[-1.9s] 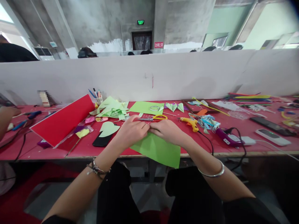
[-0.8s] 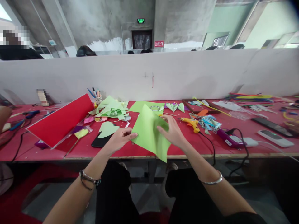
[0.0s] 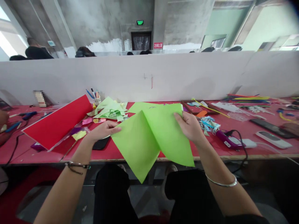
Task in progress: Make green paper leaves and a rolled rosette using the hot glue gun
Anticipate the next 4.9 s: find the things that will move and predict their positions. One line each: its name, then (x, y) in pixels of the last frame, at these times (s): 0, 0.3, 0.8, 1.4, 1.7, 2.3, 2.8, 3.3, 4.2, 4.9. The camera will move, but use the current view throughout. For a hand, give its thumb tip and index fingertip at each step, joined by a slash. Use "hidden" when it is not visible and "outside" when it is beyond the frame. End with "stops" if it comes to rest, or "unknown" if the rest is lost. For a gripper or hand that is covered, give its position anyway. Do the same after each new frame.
green paper sheet: (152, 136) (150, 135) (147, 141) (149, 141) (147, 138) (146, 135) (146, 135) (143, 136) (142, 134) (110, 143)
left hand: (123, 129)/(118, 132) (134, 117)/(134, 114) (136, 113)/(130, 122) (138, 110)/(130, 119) (138, 108)/(134, 118) (126, 116)/(124, 122) (116, 125)/(120, 125) (115, 126)/(115, 131) (123, 134)/(124, 135) (97, 137)/(100, 139)
right hand: (173, 115)/(184, 123) (160, 116)/(168, 123) (164, 117)/(163, 123) (166, 112)/(173, 120) (167, 114)/(173, 122) (174, 115)/(180, 124) (173, 123)/(171, 124) (171, 129)/(169, 131) (164, 134)/(163, 133) (176, 135)/(176, 138)

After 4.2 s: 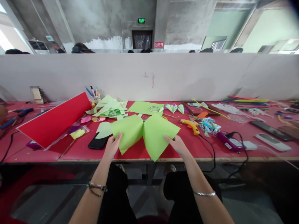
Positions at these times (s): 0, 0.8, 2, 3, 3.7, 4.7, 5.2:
green paper sheet: (143, 134) (109, 143) (142, 144) (130, 148) (136, 137) (151, 135) (149, 137)
green paper half sheet: hidden (168, 134) (147, 115) (146, 115) (146, 108) stops
left hand: (123, 134)/(124, 134) (96, 136)/(99, 138) (142, 137)/(138, 140) (125, 142)/(127, 144) (131, 133)/(132, 134) (143, 126)/(141, 133) (141, 125)/(138, 131)
right hand: (165, 135)/(163, 133) (177, 135)/(176, 138) (145, 146)/(142, 135) (148, 123)/(146, 123) (142, 122)/(137, 120) (153, 131)/(154, 126) (152, 123)/(151, 121)

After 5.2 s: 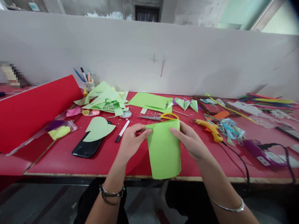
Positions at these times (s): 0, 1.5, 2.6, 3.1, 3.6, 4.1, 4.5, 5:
left hand: (151, 129)/(146, 138) (155, 131)/(152, 134) (153, 127)/(152, 128) (159, 135)/(160, 131) (163, 138)/(164, 141) (162, 141)/(164, 137) (162, 137)/(163, 136) (157, 134)/(157, 131)
right hand: (170, 128)/(166, 124) (177, 131)/(174, 130) (180, 125)/(185, 138) (177, 129)/(187, 140) (178, 126)/(188, 139) (175, 128)/(187, 139) (174, 132)/(180, 145) (169, 138)/(160, 141)

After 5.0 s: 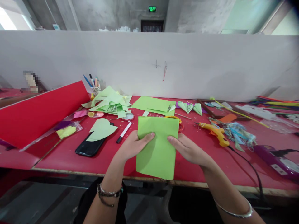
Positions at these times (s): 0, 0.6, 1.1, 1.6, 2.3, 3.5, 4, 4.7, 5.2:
green paper sheet: (157, 147) (159, 137) (161, 134) (160, 130) (160, 126) (152, 118) (168, 130) (171, 162) (183, 140)
left hand: (155, 134)/(156, 131) (154, 132)/(156, 136) (158, 137)/(159, 134) (158, 138)/(160, 135) (158, 137)/(156, 141) (154, 130)/(154, 131) (170, 156)/(177, 161) (160, 139)/(159, 145) (133, 123)/(136, 125)
right hand: (167, 138)/(158, 141) (168, 134)/(167, 148) (171, 132)/(180, 145) (171, 133)/(180, 146) (167, 136)/(164, 147) (172, 136)/(178, 145) (190, 120)/(187, 125) (178, 138)/(179, 147) (206, 119)/(206, 129)

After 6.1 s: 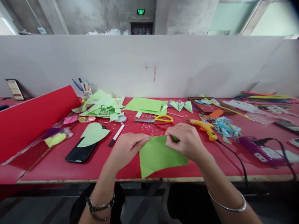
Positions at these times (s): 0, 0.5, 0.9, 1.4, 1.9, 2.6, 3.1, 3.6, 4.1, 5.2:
green paper sheet: (161, 155) (150, 148) (154, 160) (162, 150) (159, 161) (142, 145) (155, 157) (165, 132) (153, 128) (162, 139)
left hand: (148, 140)/(148, 145) (135, 137)/(137, 140) (149, 142)/(148, 145) (138, 137)/(140, 125) (154, 140)/(154, 143) (127, 131)/(129, 131) (147, 140)/(150, 138) (123, 127)/(127, 128) (143, 132)/(135, 145) (137, 130)/(134, 124)
right hand: (170, 136)/(169, 141) (168, 131)/(164, 128) (153, 142)/(155, 145) (170, 136)/(169, 140) (161, 140)/(160, 145) (183, 122)/(178, 123) (156, 141)/(157, 144) (184, 122)/(184, 128) (166, 129)/(167, 117) (173, 128)/(169, 122)

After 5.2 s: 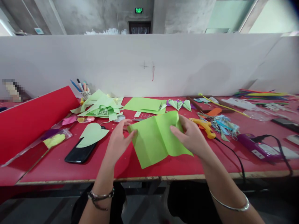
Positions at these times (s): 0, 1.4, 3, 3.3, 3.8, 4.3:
green paper sheet: (160, 138) (153, 154) (153, 127) (151, 131) (152, 133) (153, 135)
left hand: (135, 129)/(133, 123) (136, 126)/(127, 139) (134, 133)/(134, 127) (126, 123)/(127, 129) (125, 124)/(123, 135) (122, 122)/(121, 134)
right hand: (171, 126)/(167, 121) (163, 126)/(174, 135) (172, 119)/(169, 122) (176, 117)/(174, 123) (177, 118)/(174, 122) (181, 118)/(179, 122)

